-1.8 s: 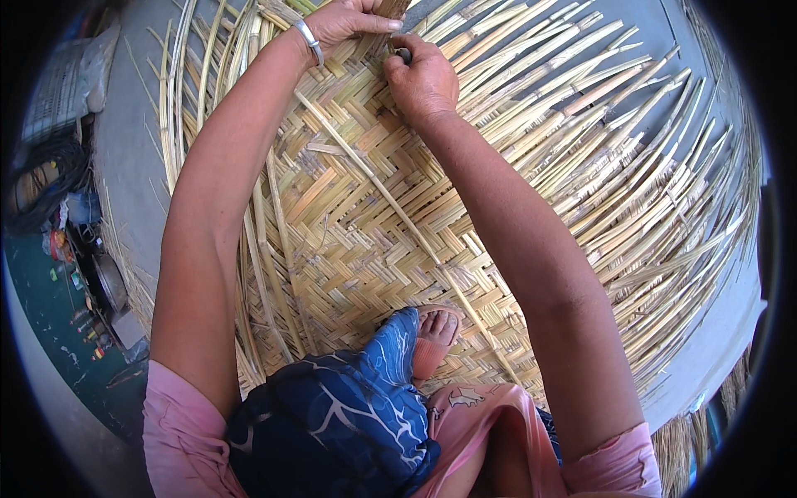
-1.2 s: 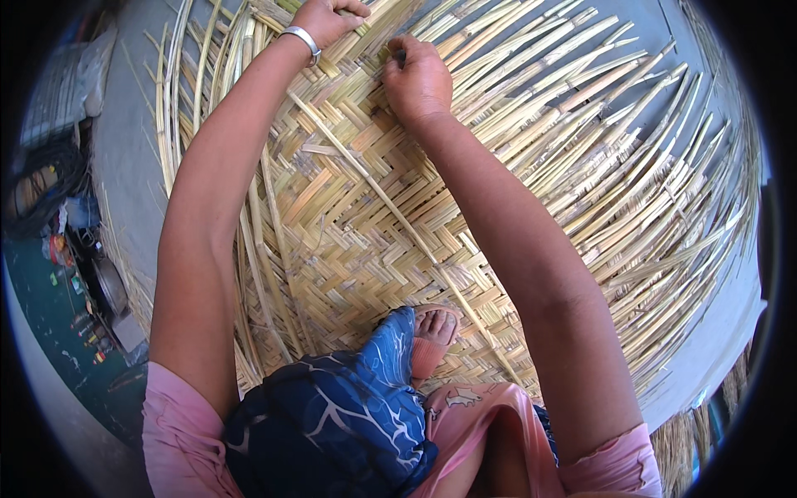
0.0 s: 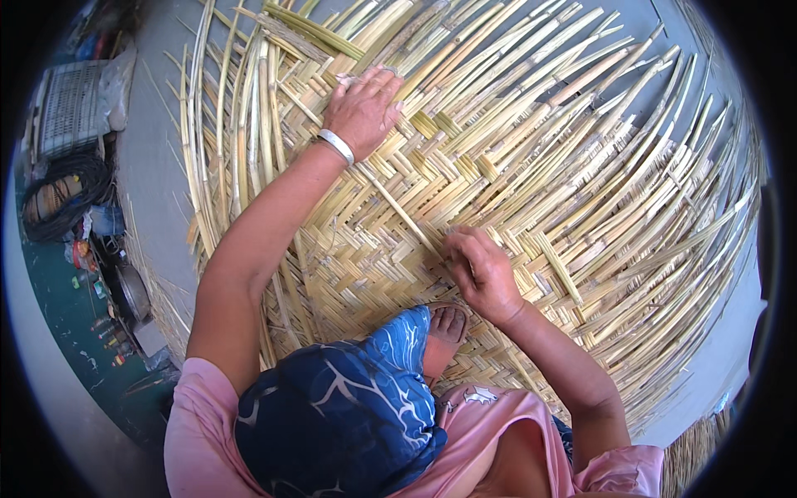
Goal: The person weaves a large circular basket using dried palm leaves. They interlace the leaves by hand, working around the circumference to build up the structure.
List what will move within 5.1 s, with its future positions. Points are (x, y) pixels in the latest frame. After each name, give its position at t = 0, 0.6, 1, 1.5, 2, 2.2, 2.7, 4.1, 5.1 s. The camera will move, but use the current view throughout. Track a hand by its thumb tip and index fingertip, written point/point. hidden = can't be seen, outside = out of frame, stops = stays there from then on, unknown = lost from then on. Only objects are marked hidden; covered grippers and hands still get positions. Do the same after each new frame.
left hand: (398, 105)/(397, 78) (478, 157)/(484, 128) (546, 263)/(551, 252) (564, 224)/(559, 206) (566, 216)/(564, 205) (569, 209)/(564, 200) (583, 215)/(580, 214) (552, 282)/(578, 263) (522, 287)/(546, 274)
right hand: (458, 258)/(449, 239) (560, 332)/(556, 320) (588, 324)/(585, 311) (627, 253)/(623, 242) (623, 261)/(619, 251) (645, 276)/(619, 258) (646, 255)/(622, 246) (612, 261)/(598, 251) (567, 252)/(576, 233)

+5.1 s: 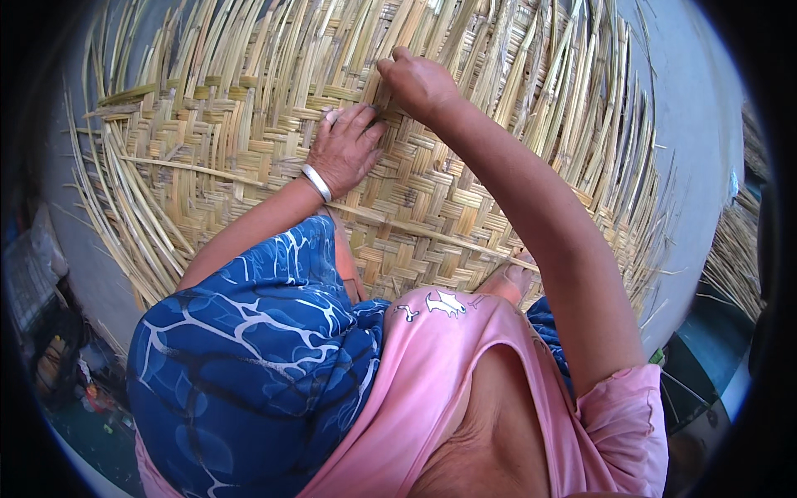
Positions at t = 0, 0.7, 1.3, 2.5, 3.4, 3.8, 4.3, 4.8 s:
long thin dried leaf strip: (359, 213) (359, 213) (379, 203) (476, 138) (562, 195) (544, 191) (544, 205) (576, 194)
short flat leaf scrap: hidden hidden (370, 191) (381, 161) stops
left hand: (375, 152)/(383, 124) (366, 157)/(374, 137) (344, 199)/(349, 186) (271, 87)/(257, 92) (517, 180)/(492, 186) (449, 152)/(437, 149) (501, 184)/(492, 173) (434, 89)/(423, 94)
right hand: (390, 94)/(386, 73) (394, 73)/(390, 71) (417, 223)/(409, 203) (629, 237)/(632, 237) (625, 206)/(622, 202) (576, 212)/(564, 212) (545, 210)/(542, 203) (572, 193)/(574, 192)

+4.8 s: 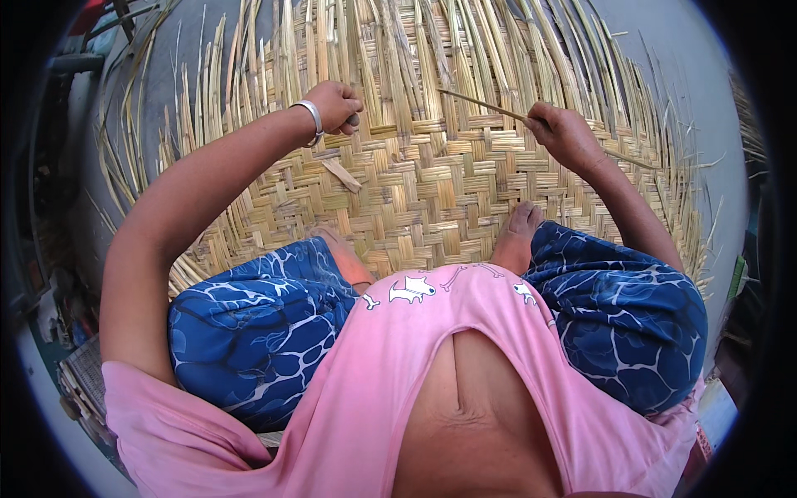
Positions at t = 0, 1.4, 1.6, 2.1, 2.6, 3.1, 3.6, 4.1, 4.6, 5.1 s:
long thin dried leaf strip: (529, 121) (538, 73) (540, 77) (536, 76) (536, 83) (533, 81) (533, 80) (533, 84) (506, 75) (466, 61)
left hand: (362, 104)/(359, 112) (373, 41)/(393, 64) (390, 43)/(393, 60) (396, 63)/(381, 63) (371, 59)/(359, 57) (388, 62)/(391, 65) (364, 9)/(395, 25) (437, 24)/(446, 38) (434, 21)/(441, 35) (309, 63)/(314, 65)
right hand: (528, 122)/(533, 122) (518, 49)/(513, 45) (516, 54)/(510, 50) (511, 48)/(503, 53) (515, 50)/(506, 56) (502, 54)/(490, 56) (507, 53)/(493, 62) (502, 56)/(490, 63) (484, 75)/(471, 80) (500, 72)/(510, 84)

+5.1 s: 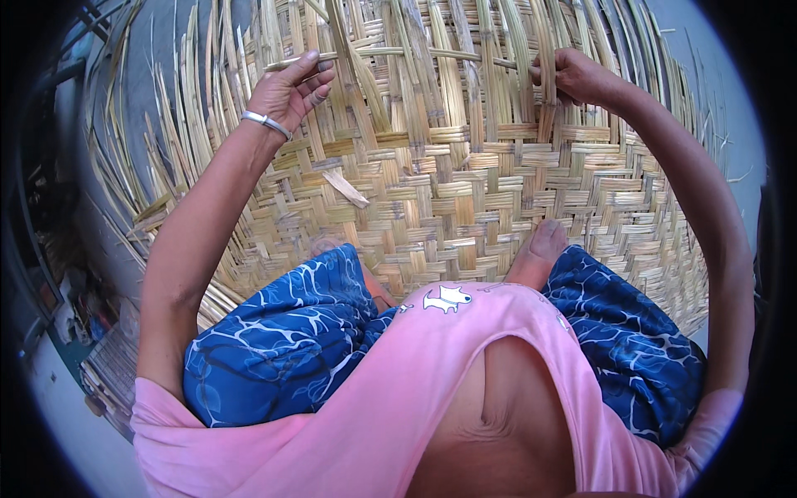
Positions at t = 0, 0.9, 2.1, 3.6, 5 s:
long thin dried leaf strip: (498, 61) (534, 117) (548, 125) (495, 129) (495, 129)
left hand: (307, 56)/(314, 57) (354, 133)/(342, 144) (414, 129)/(440, 119) (349, 90)/(342, 87) (346, 95)/(341, 94)
right hand: (532, 71)/(541, 85) (558, 122)/(560, 120) (554, 122)/(563, 124) (370, 130)/(367, 124) (357, 131)/(354, 131)

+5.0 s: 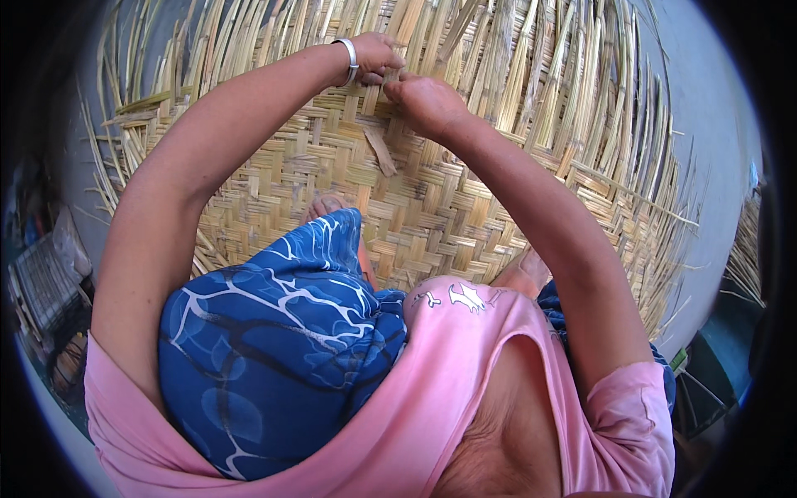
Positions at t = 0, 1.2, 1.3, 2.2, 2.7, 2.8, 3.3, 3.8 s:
left hand: (404, 64)/(398, 61) (389, 65)/(394, 48) (389, 67)/(396, 49) (403, 60)/(400, 56) (404, 63)/(398, 61) (403, 66)/(398, 60) (397, 71)/(395, 66) (382, 62)/(385, 41)
right hand: (404, 101)/(398, 100) (391, 98)/(378, 91) (387, 97)/(374, 90) (406, 97)/(410, 89) (410, 105)/(409, 95) stops

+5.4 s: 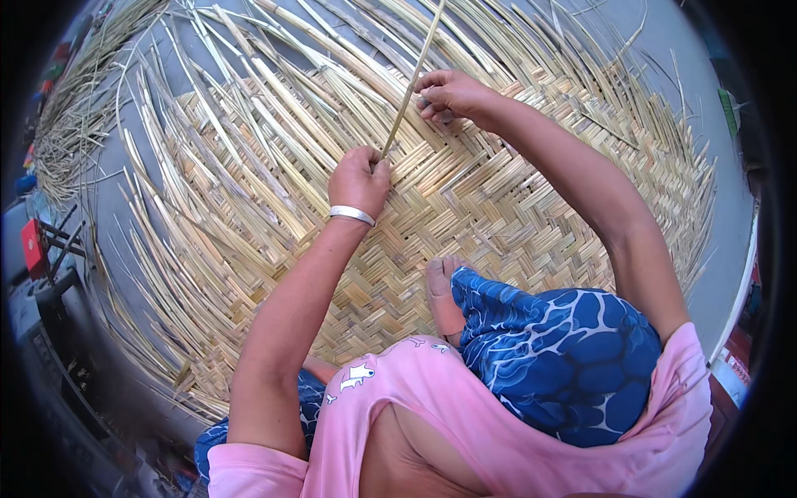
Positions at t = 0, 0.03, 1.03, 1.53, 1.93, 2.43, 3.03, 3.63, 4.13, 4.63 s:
long thin dried leaf strip: (398, 120) (388, 117) (351, 140) (389, 140) (427, 131) (463, 105) (426, 110) (427, 103) (425, 101) (458, 78)
left hand: (384, 163)/(377, 161) (381, 161)/(372, 163) (366, 163)/(360, 162) (379, 163)/(376, 156) (390, 167)/(389, 162) (451, 119)/(442, 109) (428, 110)/(423, 116) (433, 109)/(428, 116) (430, 108)/(425, 110) (432, 103)/(427, 102)
right hand: (423, 96)/(416, 93) (412, 94)/(405, 90) (350, 74)/(354, 75) (397, 73)/(396, 71) (451, 102)/(447, 94) (523, 61)/(523, 55) (415, 59)/(411, 37) (409, 70)/(413, 58) (422, 74)/(417, 65) (460, 61)/(459, 55)

